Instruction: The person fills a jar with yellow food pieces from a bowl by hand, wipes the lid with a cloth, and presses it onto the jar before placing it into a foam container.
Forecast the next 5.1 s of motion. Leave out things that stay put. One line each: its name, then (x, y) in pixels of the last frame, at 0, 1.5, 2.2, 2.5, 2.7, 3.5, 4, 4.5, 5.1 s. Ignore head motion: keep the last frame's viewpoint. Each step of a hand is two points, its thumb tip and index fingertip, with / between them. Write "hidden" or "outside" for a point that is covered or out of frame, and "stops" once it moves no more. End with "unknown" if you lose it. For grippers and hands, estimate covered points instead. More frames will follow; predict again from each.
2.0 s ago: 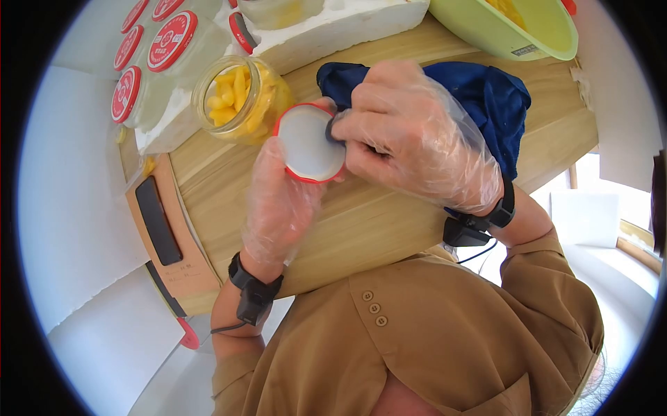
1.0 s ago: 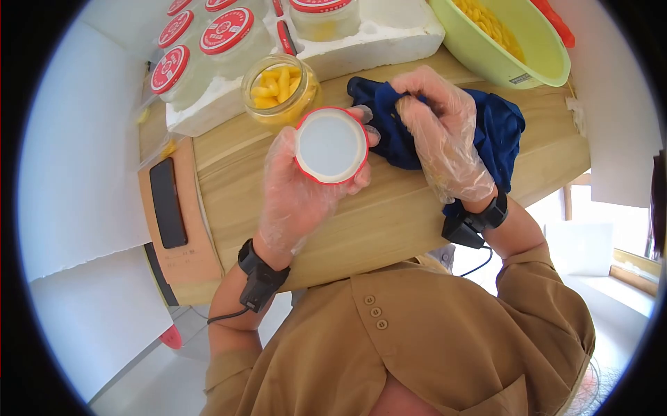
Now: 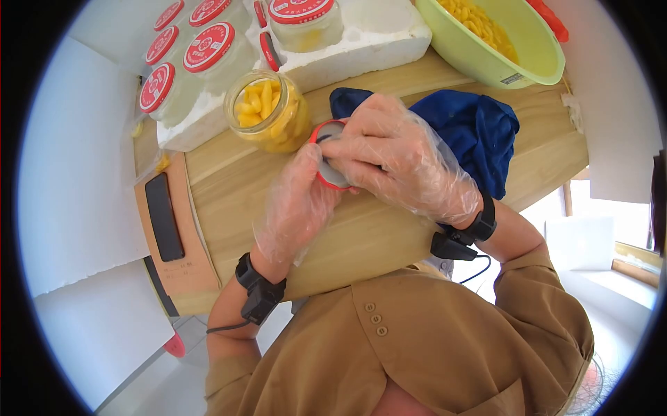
red metal jar lid: (336, 155) (339, 160) (292, 192) (176, 165) (166, 144) (210, 98) (256, 97) (262, 104) (312, 159)
glass jar full of yellow pieces: (269, 112) (269, 112) (269, 112) (269, 112) (269, 112) (269, 112) (269, 112) (278, 130) (330, 168)
left hand: (298, 146)/(340, 130) (304, 147)/(349, 137) (215, 177)/(334, 155) (117, 178)/(178, 115) (121, 158)/(163, 106) (217, 98)/(207, 73) (278, 104)/(249, 68) (296, 108)/(253, 73) (347, 167)/(302, 107)
right hand: (344, 164)/(329, 150) (352, 161)/(335, 148) (370, 106)/(357, 107) (363, 112)/(354, 108) (364, 114)/(355, 109) (361, 121)/(353, 114) (361, 120)/(354, 113) (364, 114)/(361, 79) (333, 216)/(298, 131)

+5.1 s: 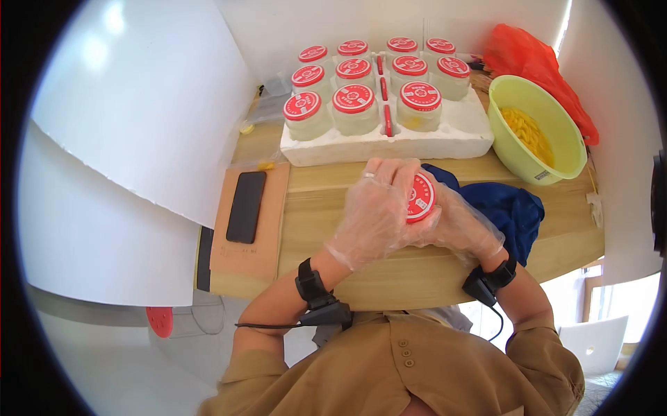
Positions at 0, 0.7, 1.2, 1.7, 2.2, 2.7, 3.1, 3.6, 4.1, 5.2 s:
red metal jar lid: (411, 198) (409, 198) (411, 197) (414, 201) (394, 185) (449, 52) (470, 66) (471, 97) stops
glass jar full of yellow pieces: (414, 211) (412, 205) (411, 203) (415, 207) (403, 198) (464, 97) (472, 98) (467, 115) stops
glass jar with a few yellow pieces: (419, 112) (419, 112) (419, 112) (419, 112) (419, 112) (419, 112) (419, 112) (419, 113) (420, 113) (414, 219)
red metal jar lid: (420, 96) (420, 96) (420, 96) (420, 96) (420, 96) (420, 96) (420, 96) (421, 96) (423, 97) (413, 211)
left hand: (429, 210)/(416, 164) (423, 217)/(433, 175) (431, 212)/(428, 169) (429, 217)/(435, 174) (414, 201)/(408, 160) (485, 58)/(451, 46) (496, 72)/(467, 59) (485, 109)/(468, 83) (441, 110)/(434, 79) (413, 223)/(439, 183)
right hand: (408, 243)/(400, 181) (405, 235)/(409, 179) (403, 232)/(408, 174) (403, 233)/(408, 181) (407, 224)/(415, 169) (420, 205)/(418, 174) (420, 206)/(416, 183) (423, 207)/(416, 186) (419, 209)/(413, 192) (410, 243)/(408, 178)

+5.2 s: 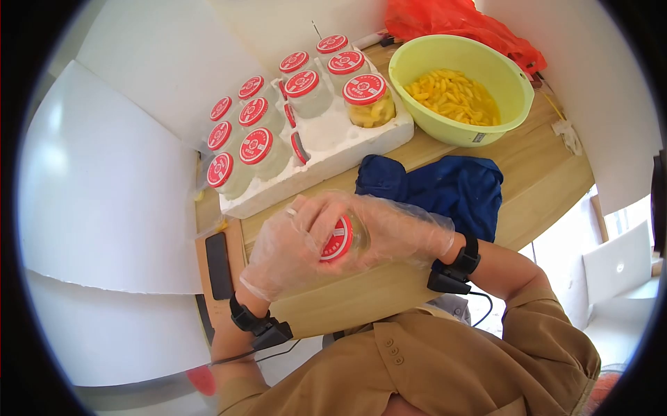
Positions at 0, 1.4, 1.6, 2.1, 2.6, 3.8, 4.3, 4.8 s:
glass jar with a few yellow pieces: (349, 236) (347, 219) (350, 216) (349, 210) (344, 213) (350, 224) (342, 202) (336, 212)
red metal jar lid: (331, 238) (270, 225) stops
left hand: (339, 247)/(344, 204) (250, 199)/(280, 214) (255, 209)/(264, 223) (294, 244)/(274, 205) (359, 244)/(321, 188) (353, 250)/(318, 198) (354, 231)/(316, 182) (353, 237)/(314, 187)
right hand: (343, 266)/(319, 208) (346, 252)/(331, 192) (345, 252)/(330, 191) (341, 253)/(330, 186) (340, 251)/(330, 184) (366, 167)/(358, 164) (366, 171)/(358, 165) (458, 71)/(453, 65)

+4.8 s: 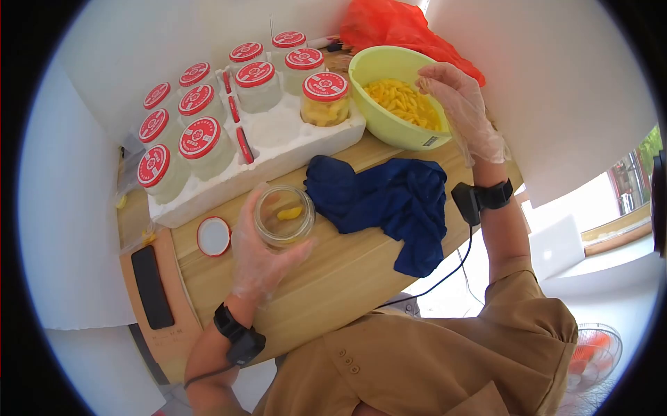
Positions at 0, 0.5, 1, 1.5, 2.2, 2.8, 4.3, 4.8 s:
yellow food pieces: hidden hidden hidden hidden (361, 115) (275, 219) hidden hidden
right hand: (424, 80)/(418, 75) (411, 101)/(410, 99) (411, 107)/(406, 104) (409, 98)/(409, 95) (362, 119)/(354, 111) (287, 210)/(282, 203) (400, 91)/(396, 86) (402, 102)/(398, 96)

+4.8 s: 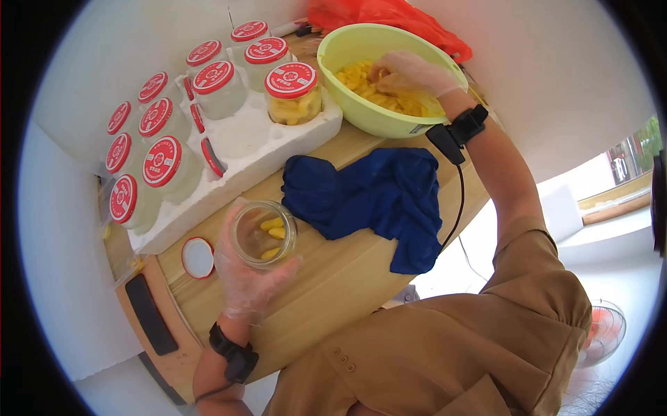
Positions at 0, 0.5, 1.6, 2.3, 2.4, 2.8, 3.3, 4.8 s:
right hand: (382, 84)/(376, 78) (385, 89)/(386, 82) (379, 68)/(380, 68) (257, 234)/(236, 237) (258, 234)/(237, 236) (310, 100)/(300, 98) (378, 89)/(371, 87) (317, 145)/(309, 134)

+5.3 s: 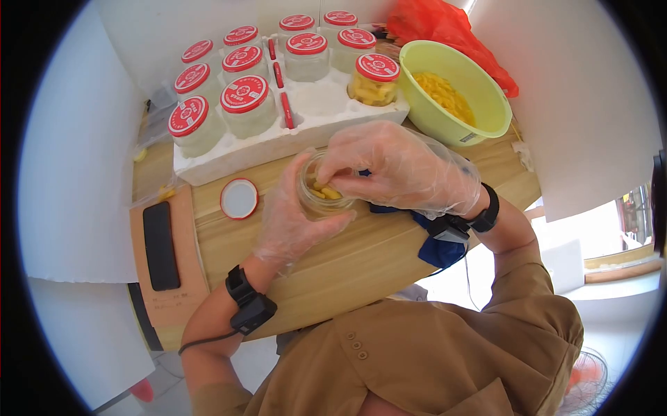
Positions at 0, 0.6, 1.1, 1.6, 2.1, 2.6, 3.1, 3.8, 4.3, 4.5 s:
glass jar with a few yellow pieces: (326, 185) (324, 185) (323, 187) (323, 187) (324, 185) (328, 184) (327, 184) (319, 190) stops
right hand: (338, 181)/(334, 178) (431, 82)/(425, 79) (419, 96)/(417, 93) (428, 96)/(430, 99) (443, 71)/(428, 72) (346, 166)/(335, 157) (387, 120)/(379, 117) (445, 115)/(437, 112) (457, 126)/(448, 126) (460, 118)/(452, 116)

